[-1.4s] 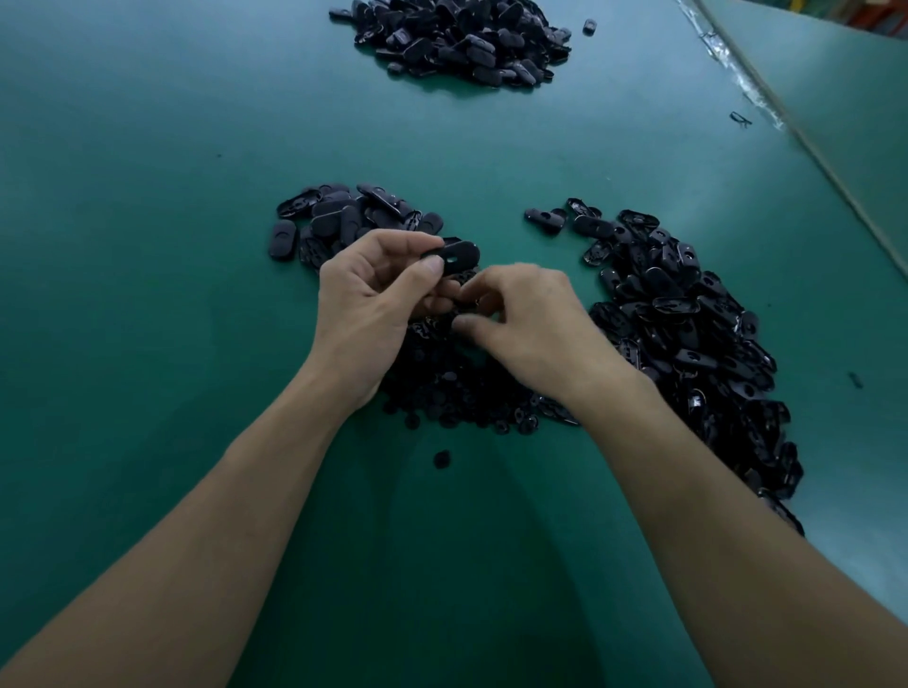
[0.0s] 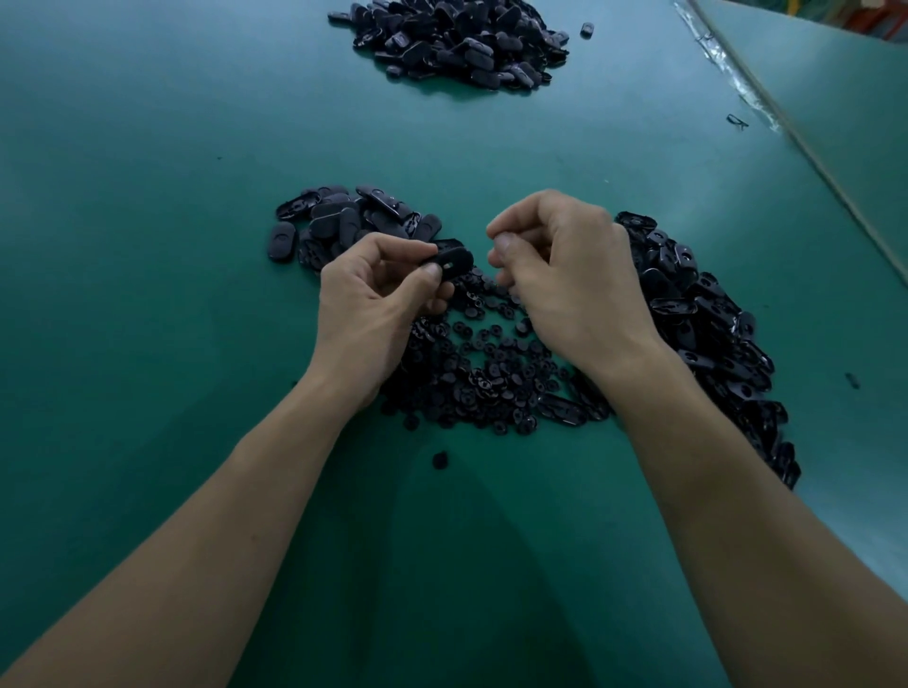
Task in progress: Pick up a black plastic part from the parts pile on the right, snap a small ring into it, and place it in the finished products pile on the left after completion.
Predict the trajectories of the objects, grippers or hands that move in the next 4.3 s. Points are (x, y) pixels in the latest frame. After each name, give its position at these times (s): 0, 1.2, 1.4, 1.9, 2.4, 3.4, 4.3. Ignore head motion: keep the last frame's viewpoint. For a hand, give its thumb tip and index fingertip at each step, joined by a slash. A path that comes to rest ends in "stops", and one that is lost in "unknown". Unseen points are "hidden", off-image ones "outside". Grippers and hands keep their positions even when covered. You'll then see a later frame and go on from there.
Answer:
black oval plastic shell: (448, 262) (445, 276) (449, 277) (446, 277) (444, 278) (449, 277) (420, 242)
left hand: (434, 269)/(433, 259) (449, 284)/(447, 272) (451, 286)/(450, 271) (455, 289)/(452, 270) (453, 283)/(446, 273) (458, 289)/(454, 264) (414, 249)/(409, 238)
right hand: (503, 232)/(488, 231) (465, 271)/(456, 266) (474, 269)/(459, 266) (469, 270)/(454, 266) (476, 268)/(449, 260) (473, 279)/(464, 268) (491, 247)/(488, 213)

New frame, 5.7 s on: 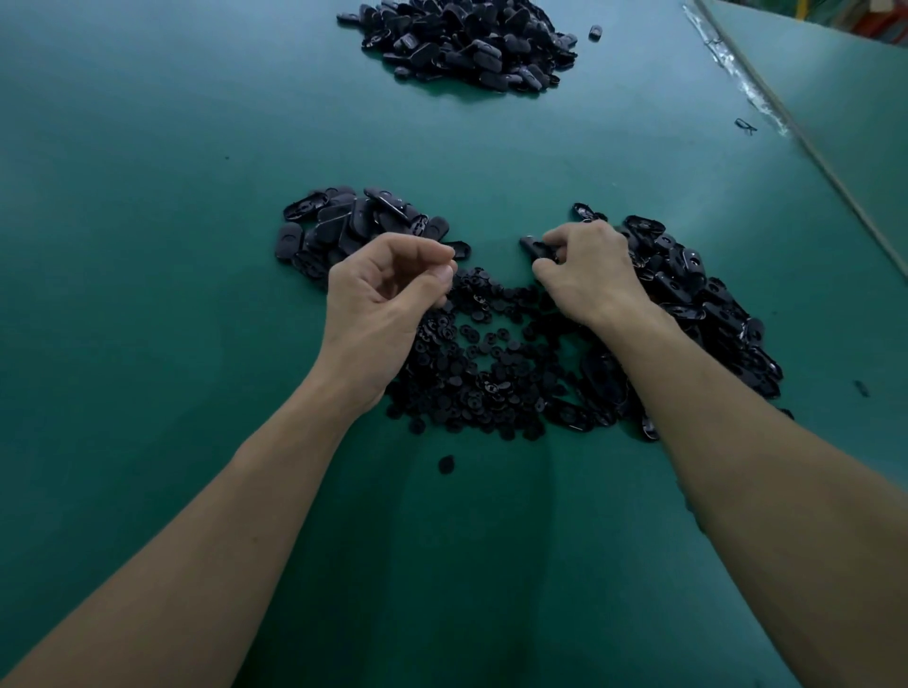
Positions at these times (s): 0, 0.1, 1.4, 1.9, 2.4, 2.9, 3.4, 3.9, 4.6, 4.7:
black oval plastic shell: (539, 250) (537, 251) (454, 257) (457, 266) (460, 264) (457, 259) (451, 265) stops
left hand: (448, 270)/(453, 258) (449, 271)/(453, 259) (427, 242)/(432, 256) (447, 264)/(448, 249) (440, 260)/(444, 244) (441, 266)/(443, 249) (446, 276)/(443, 262) stops
right hand: (540, 257)/(547, 237) (534, 256)/(542, 241) (454, 263)/(444, 250) (483, 238)/(471, 252) (474, 306)/(475, 299) (498, 250)/(497, 252) (471, 254)/(461, 255) (474, 256)/(475, 260) (464, 272)/(455, 270) (469, 271)/(458, 271)

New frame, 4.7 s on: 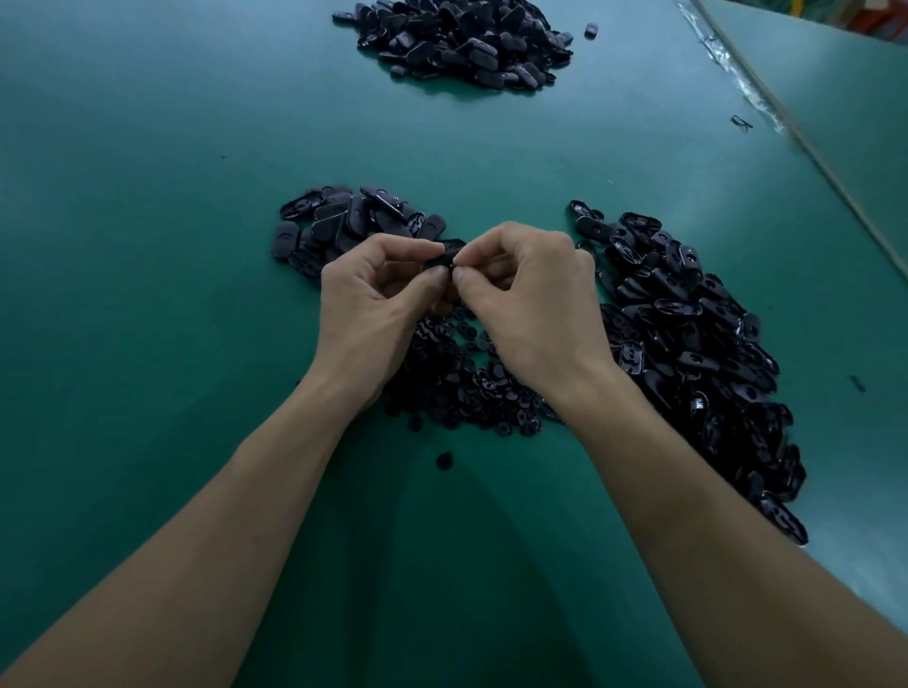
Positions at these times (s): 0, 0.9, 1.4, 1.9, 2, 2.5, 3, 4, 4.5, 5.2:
black oval plastic shell: (443, 261) (448, 270) (445, 268) (447, 270) (447, 270) (447, 271) (447, 274) (448, 273) (449, 271) (459, 274)
left hand: (442, 274)/(441, 257) (451, 284)/(450, 263) (448, 280)/(447, 259) (454, 281)/(452, 261) (453, 280)/(452, 258) (451, 282)/(452, 261) (454, 287)/(453, 267) (455, 291)/(454, 263) (455, 282)/(450, 265) (462, 285)/(455, 259)

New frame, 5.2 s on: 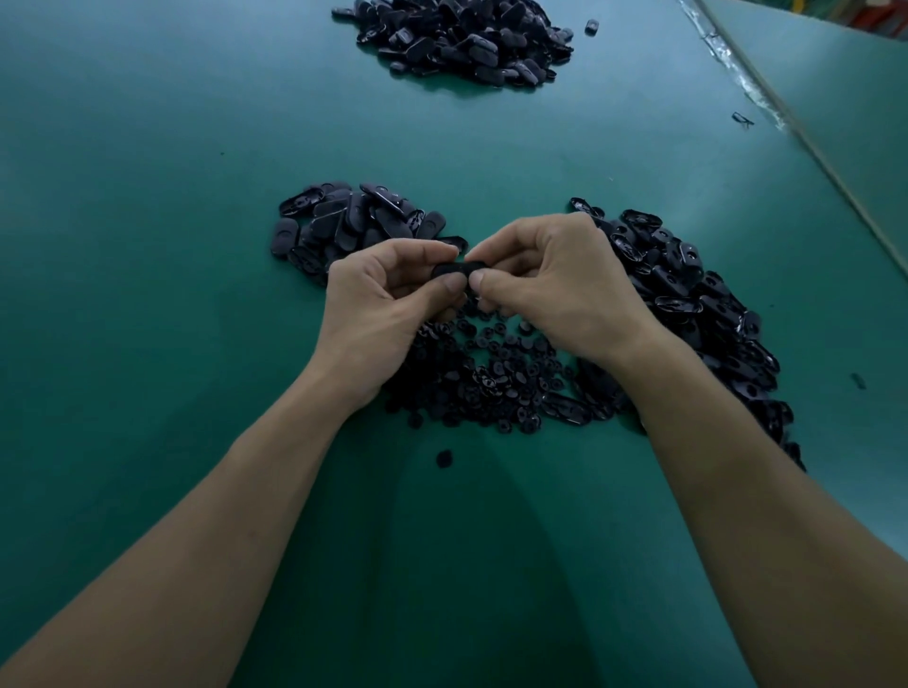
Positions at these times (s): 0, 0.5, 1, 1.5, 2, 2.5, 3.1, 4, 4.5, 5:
left hand: (461, 282)/(454, 256) (460, 287)/(457, 258) (446, 276)/(449, 252) (441, 273)/(446, 254) (437, 269)/(438, 251) (444, 275)/(442, 253) (449, 280)/(444, 261) (461, 292)/(461, 270) stops
right hand: (475, 278)/(467, 266) (474, 279)/(475, 265) (462, 270)/(461, 262) (459, 269)/(459, 254) (461, 270)/(472, 275) (469, 244)/(453, 237) (468, 269)/(459, 260) (475, 272)/(465, 271) (473, 283)/(458, 259) (479, 285)/(470, 275)

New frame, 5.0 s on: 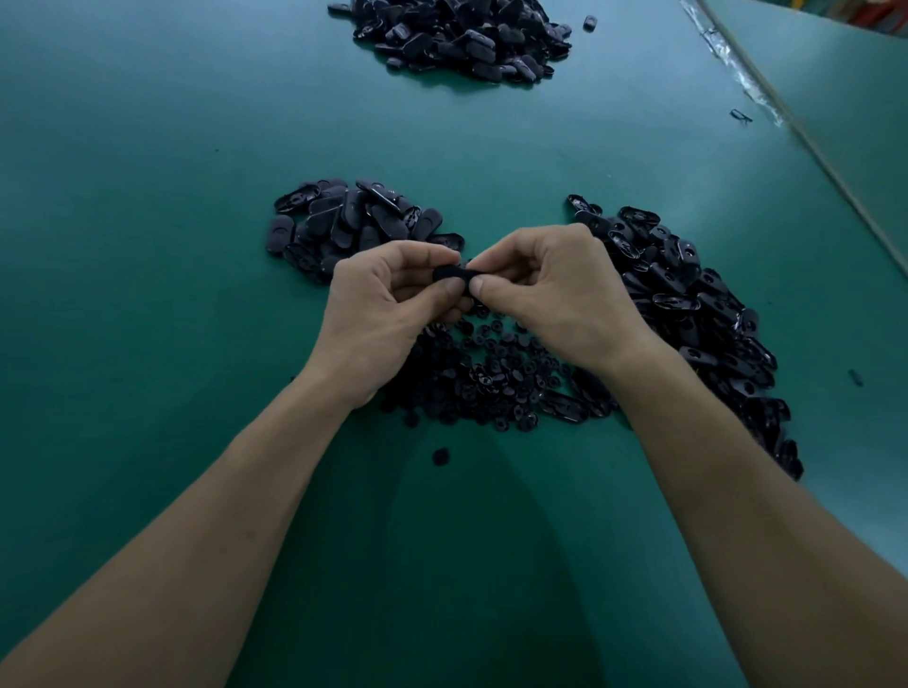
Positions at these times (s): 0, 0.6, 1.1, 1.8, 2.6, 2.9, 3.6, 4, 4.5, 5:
black oval plastic shell: (455, 275) (454, 280) (389, 218) stops
black oval plastic shell: hidden hidden (585, 246) (573, 254) (466, 280) (467, 284) (454, 261) stops
small black ring: hidden hidden hidden hidden hidden hidden hidden hidden (478, 299) (487, 257)
left hand: (459, 289)/(459, 262) (462, 287)/(452, 269) (409, 254)/(353, 198) (427, 262)/(433, 250) (456, 276)/(453, 263) (456, 277)/(458, 262) (436, 262)/(438, 249) (434, 263)/(436, 252) (438, 265)/(440, 253) (438, 269)/(436, 258)
right hand: (476, 282)/(467, 272) (475, 284)/(462, 271) (590, 287)/(592, 251) (591, 255)/(597, 258) (477, 282)/(474, 272) (484, 278)/(489, 276) (470, 311)/(470, 313) (487, 284)/(491, 292) (481, 299)/(467, 289) (489, 263)/(491, 260)

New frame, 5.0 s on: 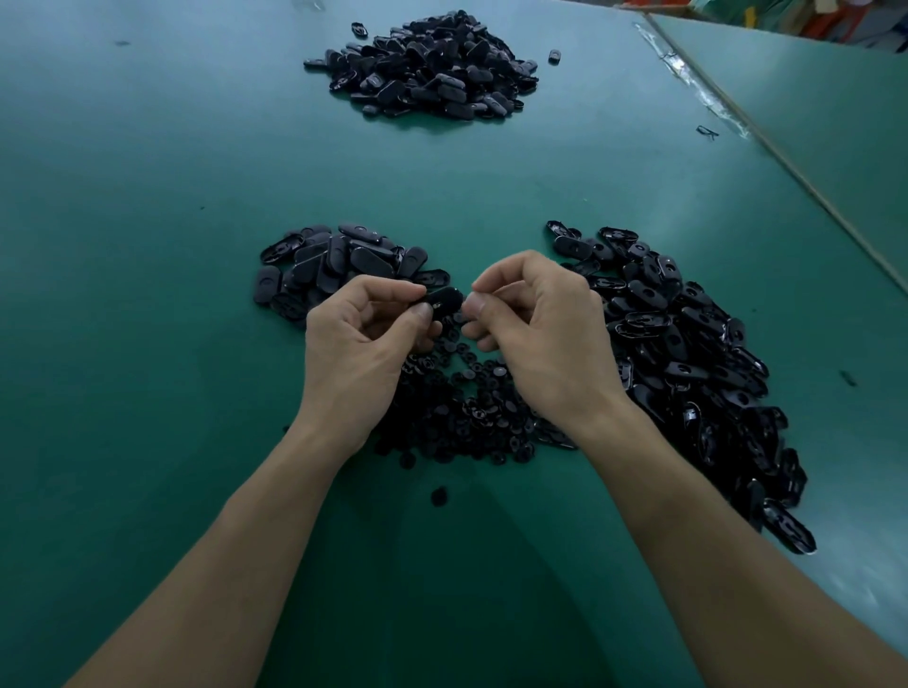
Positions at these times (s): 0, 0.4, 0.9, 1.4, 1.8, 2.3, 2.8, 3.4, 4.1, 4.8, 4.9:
black oval plastic shell: (441, 302) (440, 305) (440, 313) (438, 313) (428, 312) (439, 313) (439, 314) (399, 278) (334, 270) stops
black oval plastic shell: hidden hidden hidden hidden hidden hidden hidden hidden (584, 282) (444, 309) (442, 304)
left hand: (424, 307)/(421, 297) (427, 312)/(424, 299) (442, 318)/(437, 305) (445, 322)/(442, 299) (443, 319)/(441, 298) (442, 321)/(437, 292) (451, 326)/(441, 296) (390, 285)/(373, 257) (420, 306)/(404, 246) (425, 296)/(428, 283) (416, 293)/(416, 286)
right hand: (473, 298)/(474, 296) (463, 301)/(458, 293) (456, 315)/(449, 315) (465, 306)/(445, 304) (459, 306)/(434, 296) (457, 322)/(440, 301) (461, 315)/(447, 304) (550, 289)/(541, 245) (575, 276)/(578, 274) (455, 307)/(462, 316) (449, 338)/(457, 318)

